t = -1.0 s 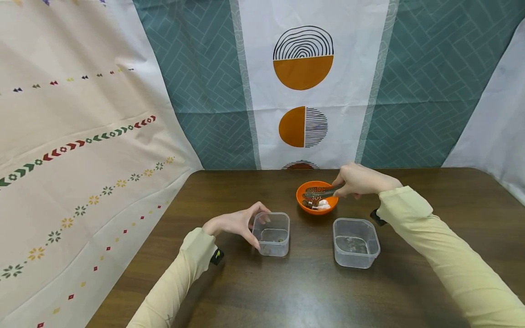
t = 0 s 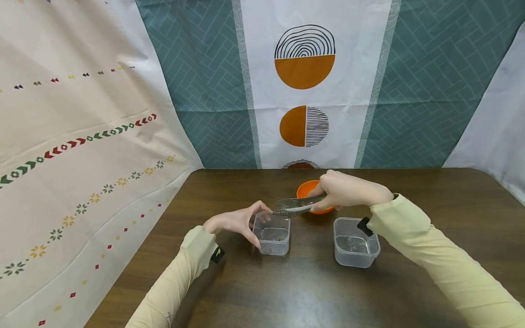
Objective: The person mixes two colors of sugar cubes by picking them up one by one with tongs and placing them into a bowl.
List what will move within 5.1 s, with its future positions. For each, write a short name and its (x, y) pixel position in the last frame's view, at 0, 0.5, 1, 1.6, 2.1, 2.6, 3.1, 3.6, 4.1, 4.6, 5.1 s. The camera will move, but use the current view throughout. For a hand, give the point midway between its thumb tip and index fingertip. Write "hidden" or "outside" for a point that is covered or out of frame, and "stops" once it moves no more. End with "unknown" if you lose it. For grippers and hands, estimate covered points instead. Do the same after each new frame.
metal tongs: (299, 205) (282, 225) (279, 225) (279, 228) (278, 230) (278, 228) (278, 229) (278, 229) (279, 226) (282, 220) (283, 219)
right hand: (308, 209) (289, 228) (284, 229) (288, 233) (288, 236) (287, 234) (287, 230) (287, 231) (291, 230) (292, 226) (291, 221)

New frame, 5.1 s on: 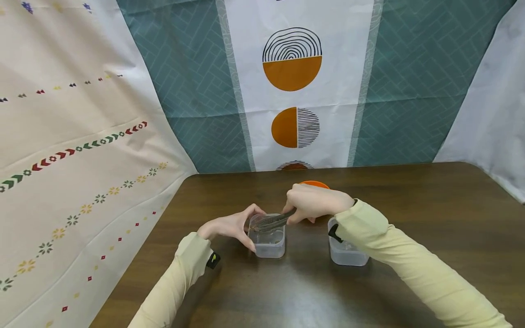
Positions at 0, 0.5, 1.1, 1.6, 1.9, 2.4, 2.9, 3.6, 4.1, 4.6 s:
metal tongs: (276, 220) (291, 208) (319, 189) (326, 190) (318, 190) (296, 206) (277, 224) (273, 230) stops
brown sugar cube: (257, 228) (271, 213) (300, 190) (304, 199) hidden hidden hidden hidden hidden hidden
right hand: (283, 222) (301, 212) (329, 190) (335, 191) (328, 191) (304, 209) (291, 226) (284, 232) stops

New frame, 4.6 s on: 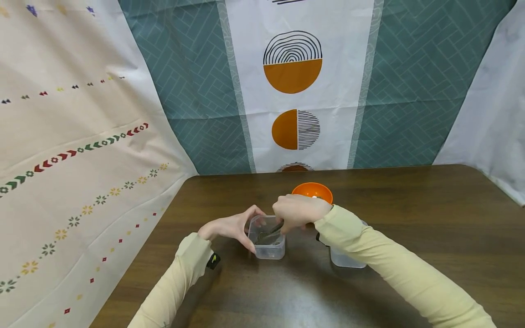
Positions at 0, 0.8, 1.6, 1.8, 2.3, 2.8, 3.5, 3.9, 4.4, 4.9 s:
metal tongs: (272, 231) (287, 209) (314, 194) (318, 195) (319, 197) (314, 195) (281, 221) (273, 230) stops
brown sugar cube: (261, 239) (269, 215) (298, 198) (302, 202) hidden hidden hidden hidden hidden hidden
right hand: (285, 232) (297, 214) (321, 195) (325, 196) (329, 201) (325, 200) (295, 222) (285, 226) (279, 226) (276, 229)

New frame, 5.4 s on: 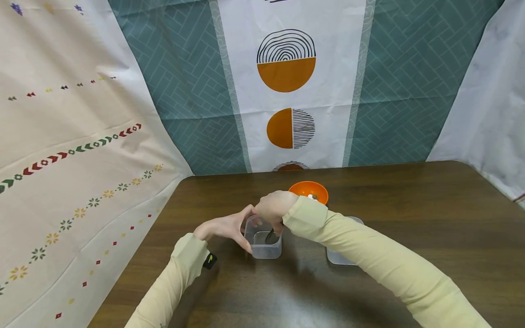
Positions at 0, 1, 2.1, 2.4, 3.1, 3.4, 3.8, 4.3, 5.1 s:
metal tongs: (271, 234) (268, 229) (294, 200) (303, 195) (310, 193) (309, 192) (314, 185) (339, 179) (359, 187)
brown sugar cube: hidden (259, 237) (277, 208) (288, 201) (299, 200) stops
right hand: (270, 229) (281, 227) (306, 204) (313, 196) (320, 194) (318, 192) (324, 188) (344, 187) (365, 195)

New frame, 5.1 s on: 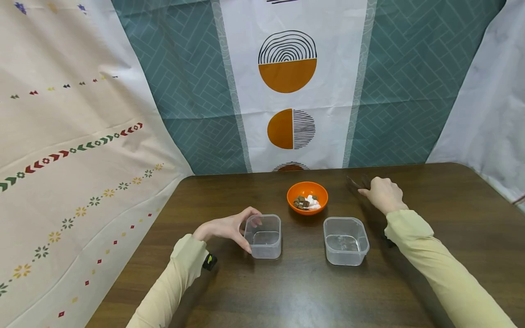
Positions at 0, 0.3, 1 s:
right hand: (365, 196) (364, 198) (359, 206)

